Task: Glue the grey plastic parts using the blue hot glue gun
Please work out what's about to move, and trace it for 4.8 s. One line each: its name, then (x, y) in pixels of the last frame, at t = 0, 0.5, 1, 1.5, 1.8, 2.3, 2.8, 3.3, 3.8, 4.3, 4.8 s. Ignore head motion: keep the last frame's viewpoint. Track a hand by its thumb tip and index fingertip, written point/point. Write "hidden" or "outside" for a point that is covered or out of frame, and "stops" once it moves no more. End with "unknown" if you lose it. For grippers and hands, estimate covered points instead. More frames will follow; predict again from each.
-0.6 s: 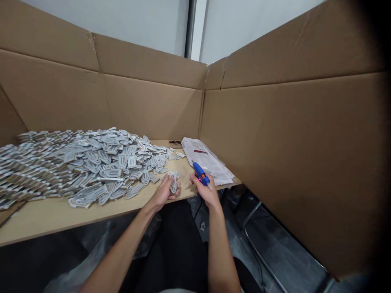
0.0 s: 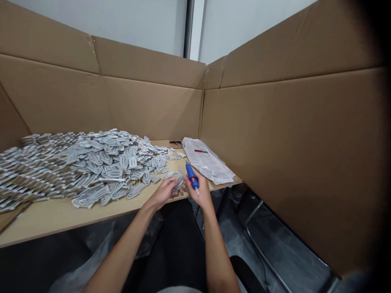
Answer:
blue hot glue gun: (192, 177) (206, 172) (203, 173) (199, 175) (203, 174) (195, 175) (194, 174) (190, 175) (192, 175) (195, 179) (187, 184)
grey plastic part: (168, 175) (168, 175) (169, 172) (170, 169) (175, 177) (179, 178) (177, 176) (176, 177) (175, 178) (173, 178) (171, 177)
left hand: (182, 182)/(183, 182) (150, 149)/(148, 151) unknown
right hand: (186, 178)/(186, 180) (199, 173)/(198, 175) (196, 175)/(196, 177) (194, 175)/(193, 177) (194, 174)/(194, 175) (189, 178)/(189, 180) (188, 177)/(188, 178) (185, 177)/(187, 182) (185, 177)/(190, 182) (189, 181)/(192, 188) (180, 189)/(184, 193)

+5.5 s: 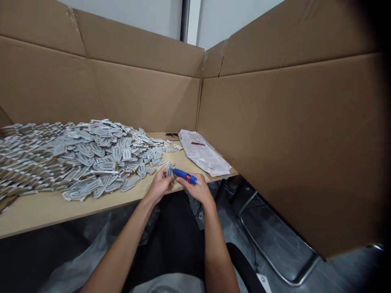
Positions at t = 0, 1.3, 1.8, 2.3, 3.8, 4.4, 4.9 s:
blue hot glue gun: (185, 176) (185, 176) (180, 178) (197, 167) (200, 166) (199, 170) (188, 177)
grey plastic part: (169, 170) (170, 171) (169, 170) (179, 175) (179, 173) (172, 173) (174, 177)
left hand: (174, 178)/(175, 164) (175, 172)/(176, 166) (175, 172)/(174, 171) (179, 179)/(176, 175) (178, 175)/(175, 173) (173, 168)/(172, 169) (176, 175)/(174, 168)
right hand: (178, 179)/(182, 185) (178, 179)/(184, 187) (177, 183)/(180, 185) (190, 167)/(188, 174) (192, 167)/(190, 167) (192, 172)/(192, 176) (183, 181)/(186, 185)

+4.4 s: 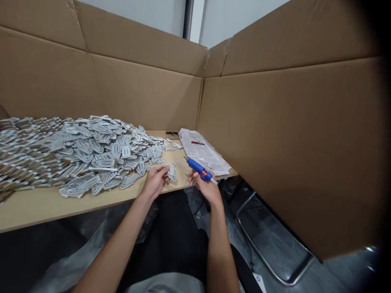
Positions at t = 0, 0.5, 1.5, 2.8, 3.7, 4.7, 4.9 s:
blue hot glue gun: (199, 169) (188, 176) (189, 176) (195, 166) (197, 167) (203, 167) (200, 168)
grey plastic part: (172, 172) (173, 176) (174, 176) (173, 175) (178, 189) stops
left hand: (173, 167)/(172, 168) (175, 174)/(173, 167) (177, 173)/(175, 168) (175, 172)/(173, 171) (181, 183)/(177, 181) stops
right hand: (192, 171)/(191, 176) (182, 180)/(185, 184) (182, 180)/(185, 182) (186, 168)/(188, 174) (189, 169)/(191, 173) (195, 167)/(188, 177) (191, 171)/(192, 179)

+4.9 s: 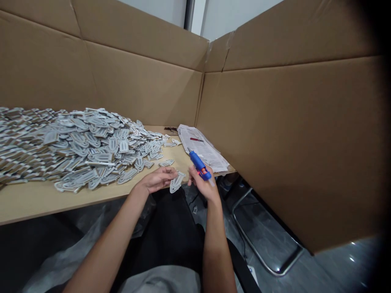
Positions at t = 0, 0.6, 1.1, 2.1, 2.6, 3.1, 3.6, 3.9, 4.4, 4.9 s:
blue hot glue gun: (199, 164) (195, 164) (192, 165) (202, 163) (200, 165) (195, 168) (215, 165) (214, 164) (214, 166) (209, 166)
grey plastic part: (177, 182) (179, 176) (180, 175) (183, 172) (179, 178) (177, 175) (177, 175) (180, 177) (176, 174) (176, 176)
left hand: (178, 177)/(175, 176) (179, 168)/(178, 172) (182, 169)/(178, 175) (181, 183)/(177, 184) (178, 177)/(181, 177) (178, 178)/(177, 177) (178, 176)/(179, 175) (179, 178)/(180, 177) (174, 175)/(178, 172) (173, 173)/(181, 172)
right hand: (190, 167)/(190, 175) (185, 170)/(190, 173) (185, 169)/(189, 171) (190, 167)/(195, 172) (186, 169)/(191, 171) (179, 177)/(184, 173) (198, 169)/(205, 172) (198, 163)/(202, 165) (194, 171)/(201, 174) (194, 167)/(198, 169)

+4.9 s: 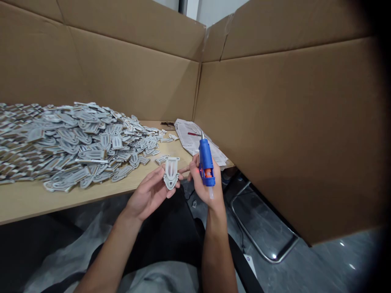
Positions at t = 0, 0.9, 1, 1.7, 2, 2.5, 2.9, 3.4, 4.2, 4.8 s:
blue hot glue gun: (206, 161) (196, 164) (199, 164) (198, 164) (199, 163) (197, 165) (200, 165) (199, 166) (225, 160) (215, 159)
grey plastic part: (171, 173) (176, 176) (176, 176) (173, 175) (174, 175) (172, 174) (172, 173) (173, 174) (139, 154) hidden
left hand: (168, 170)/(176, 168) (172, 176)/(176, 172) (172, 175)/(177, 172) (169, 173)/(174, 169) (169, 173)/(176, 172) (169, 173)/(173, 167) (169, 173)/(173, 168) (169, 173)/(174, 170) (135, 155)/(132, 157) unknown
right hand: (190, 163)/(195, 165) (175, 175)/(185, 168) (176, 175)/(186, 167) (179, 171)/(187, 168) (181, 168)/(189, 168) (176, 173)/(187, 167) (177, 172)/(185, 165) (178, 173)/(186, 164) (216, 150)/(212, 159) (210, 149)/(204, 163)

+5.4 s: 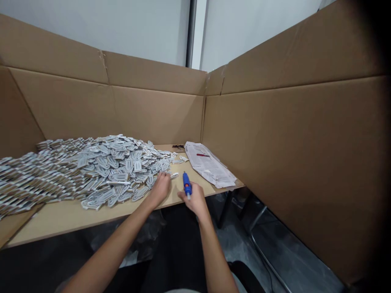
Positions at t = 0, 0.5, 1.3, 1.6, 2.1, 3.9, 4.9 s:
blue hot glue gun: (187, 184) (189, 183) (194, 178) (191, 180) (197, 179) (192, 179) (187, 185)
grey plastic part: (173, 176) (169, 177) (177, 180) (179, 182) (177, 181) (177, 181) (172, 180)
left hand: (168, 181)/(172, 183) (173, 180)/(168, 180) (182, 184)/(181, 180) (182, 194)/(184, 186) (182, 186)/(182, 186) (183, 184)/(182, 184) (180, 183)/(179, 178)
right hand: (182, 193)/(185, 190) (187, 192)/(188, 188) (185, 181)/(185, 182) (184, 183)/(185, 186) (193, 183)/(194, 184) (184, 181)/(186, 184) (181, 188)/(182, 191)

